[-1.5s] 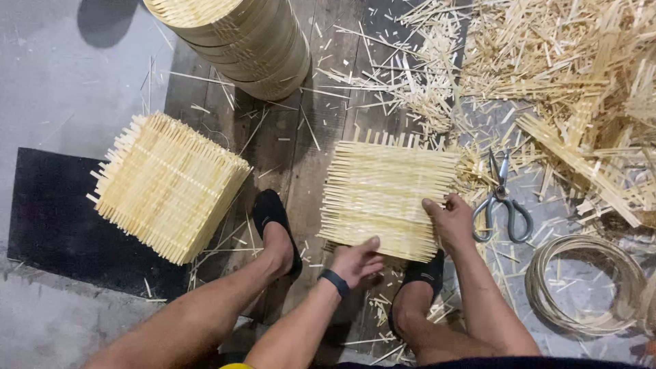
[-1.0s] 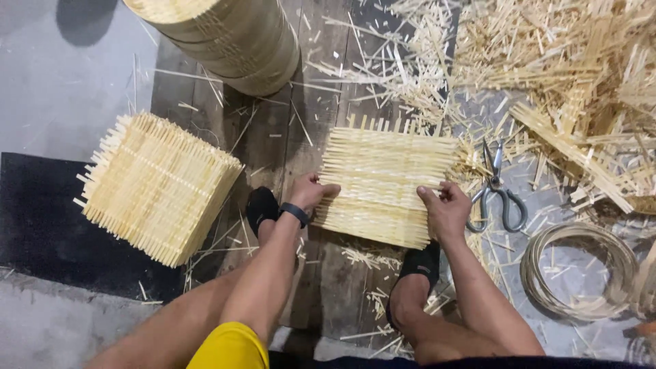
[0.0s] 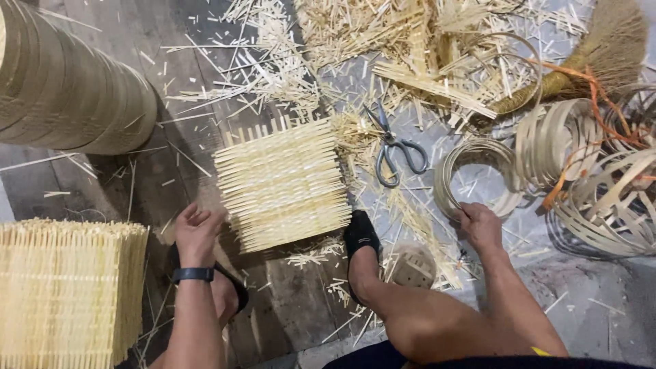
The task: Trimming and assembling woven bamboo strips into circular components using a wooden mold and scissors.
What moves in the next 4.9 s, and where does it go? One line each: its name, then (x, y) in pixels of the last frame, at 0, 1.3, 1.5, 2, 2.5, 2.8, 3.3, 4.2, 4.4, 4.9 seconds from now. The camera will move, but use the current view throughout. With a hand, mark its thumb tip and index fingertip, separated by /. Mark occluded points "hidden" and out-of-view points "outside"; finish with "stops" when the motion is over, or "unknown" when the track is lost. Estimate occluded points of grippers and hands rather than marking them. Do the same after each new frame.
bamboo hoop: (476, 182) (494, 89) (484, 92) (320, 214) (326, 258) (291, 207) (272, 202) (283, 184) (287, 185) (292, 183)
left hand: (222, 212)/(195, 206) (208, 208)/(187, 202) (212, 197)/(187, 189) (263, 166)/(282, 161) (233, 171)/(256, 220) (207, 172)/(237, 184) (195, 162)/(204, 182) (240, 196)/(235, 195) (244, 195)/(235, 193) (252, 197)/(243, 195)
right hand: (458, 211)/(461, 206) (473, 184)/(471, 183) (459, 180)/(454, 176) (300, 205)/(298, 156) (267, 214)/(261, 209) (276, 134)/(279, 124) (317, 135)/(308, 155) (321, 167)/(324, 156) (323, 167)/(326, 158) (331, 166)/(334, 159)

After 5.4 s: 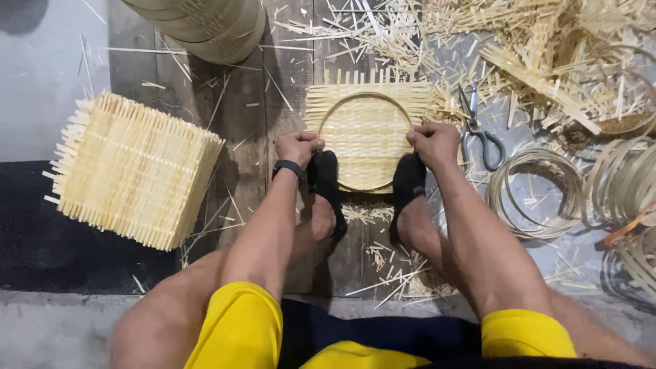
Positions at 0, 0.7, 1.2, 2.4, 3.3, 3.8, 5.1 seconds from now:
woven bamboo mat: (367, 135) (383, 117) (369, 126) (380, 134) stops
round wooden mold: hidden hidden hidden (363, 139) (374, 148) stops
metal scissors: (474, 128) (474, 128) (474, 128) (465, 131) (426, 151) (423, 140) (423, 131)
left hand: (321, 141)/(315, 137) (369, 93)/(368, 87) (365, 88)/(364, 90) (377, 160)/(339, 127) (384, 165)/(353, 120) (378, 174)/(377, 115) (379, 177)/(384, 123)
right hand: (411, 133)/(415, 129) (350, 181)/(349, 148) (384, 92)/(383, 93) (458, 155)/(489, 142) (428, 164)/(450, 146) (431, 146)/(454, 137) (435, 143)/(448, 133)

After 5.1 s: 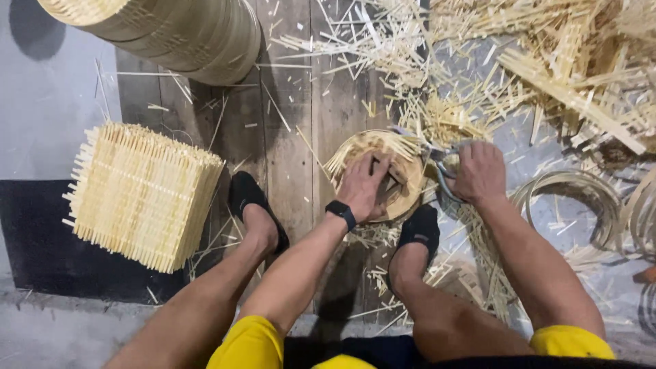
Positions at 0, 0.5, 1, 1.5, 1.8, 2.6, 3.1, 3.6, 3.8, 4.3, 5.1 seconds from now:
woven bamboo mat: (376, 176) (376, 184) (374, 182) (377, 184) (374, 185) (370, 178) (371, 182) (370, 186) (364, 187) (369, 191) (375, 197)
bamboo hoop: (376, 176) (376, 186) (374, 182) (377, 184) (374, 185) (370, 178) (371, 182) (370, 186) (364, 187) (369, 191) (375, 197)
round wooden mold: (377, 179) (376, 188) (376, 184) (378, 185) (375, 186) (370, 179) (371, 183) (371, 187) (364, 187) (368, 193) (376, 198)
metal scissors: (436, 155) (429, 159) (424, 155) (447, 157) (445, 181) (436, 161) (436, 161) (424, 159) (431, 164) (473, 151) (473, 151)
left hand: (382, 209)/(386, 154) (365, 217)/(398, 167) (393, 202)/(375, 160) (392, 208)/(375, 158) (385, 209)/(367, 156) (382, 203)/(356, 149) (359, 198)/(385, 157) (387, 215)/(385, 162) (375, 218)/(388, 171) (361, 149)/(354, 146) (334, 183)/(331, 183)
right hand: (447, 171)/(462, 161) (436, 173)/(457, 149) (429, 172)/(453, 145) (450, 174)/(476, 159) (446, 198)/(471, 180) (440, 179)/(460, 168) (441, 172)/(459, 163) (432, 178)/(450, 155) (446, 178)/(452, 164) (432, 176)/(449, 161) (414, 203)/(421, 204)

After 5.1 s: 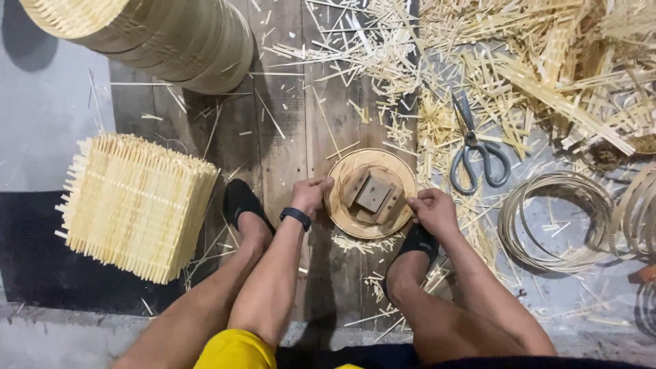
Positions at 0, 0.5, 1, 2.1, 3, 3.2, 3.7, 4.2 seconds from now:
woven bamboo mat: (370, 194) (375, 183) (369, 179) (369, 195) (347, 168) (364, 145) outside outside
bamboo hoop: (370, 194) (375, 183) (369, 180) (369, 195) (347, 168) (364, 145) outside outside
round wooden mold: (371, 195) (376, 180) (370, 178) (368, 198) (472, 177) (470, 180) (457, 179) (446, 181)
left hand: (329, 180)/(326, 181) (333, 190)/(347, 192) (346, 207)/(353, 202) (318, 178)/(335, 184) (373, 211)/(373, 193) (344, 206)/(354, 182) outside (126, 28)/outside
right hand: (409, 199)/(416, 200) (412, 197)/(404, 201) (402, 204)/(397, 203) (359, 221)/(352, 179) (467, 195)/(510, 158) (463, 198)/(505, 158) (451, 195)/(490, 156) (444, 195)/(476, 153)

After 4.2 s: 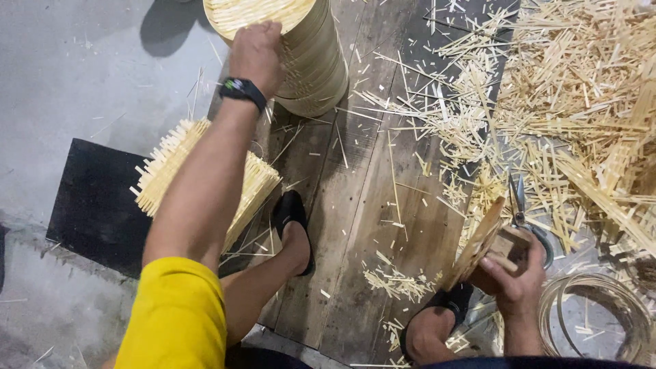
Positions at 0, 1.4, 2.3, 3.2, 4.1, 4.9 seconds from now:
round wooden mold: (487, 247) (413, 202) hidden hidden hidden hidden
woven bamboo mat: hidden (200, 162) (409, 202) stops
bamboo hoop: hidden hidden hidden (612, 236) (454, 288) (441, 254)
left hand: (270, 53)/(275, 30) (231, 168)/(228, 173) (367, 199)/(359, 195) (404, 187)/(382, 152) (436, 187)/(421, 233) (404, 193)/(405, 209)
right hand: (483, 259)/(518, 231) (473, 235)/(467, 233) (447, 223)/(453, 219) (545, 290)/(541, 276) (434, 232)/(444, 232) (518, 221)/(491, 232)

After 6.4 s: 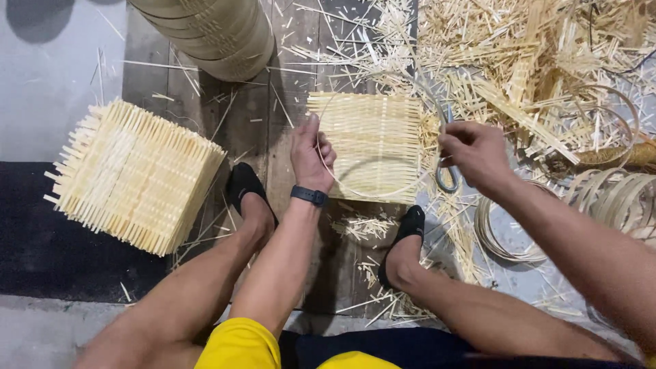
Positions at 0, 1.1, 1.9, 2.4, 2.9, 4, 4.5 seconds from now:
round wooden mold: hidden hidden hidden hidden hidden (369, 142) (346, 158)
woven bamboo mat: (364, 147) (364, 147) (364, 147) (381, 140) (366, 156) (385, 141) (355, 159)
bamboo hoop: (379, 138) (359, 154) (364, 154) (373, 153) (364, 158) (376, 143) (347, 160)
left hand: (312, 118)/(317, 126) (316, 153)/(307, 154) (321, 154)/(315, 152) (365, 113)/(366, 110) (362, 109)/(360, 113) (368, 153)/(369, 142) (370, 175)/(322, 150)
right hand: (441, 135)/(439, 133) (402, 156)/(407, 153) (406, 156)/(410, 152) (340, 196)/(345, 160) (379, 114)/(377, 113) (495, 147)/(504, 158) (435, 185)/(455, 169)

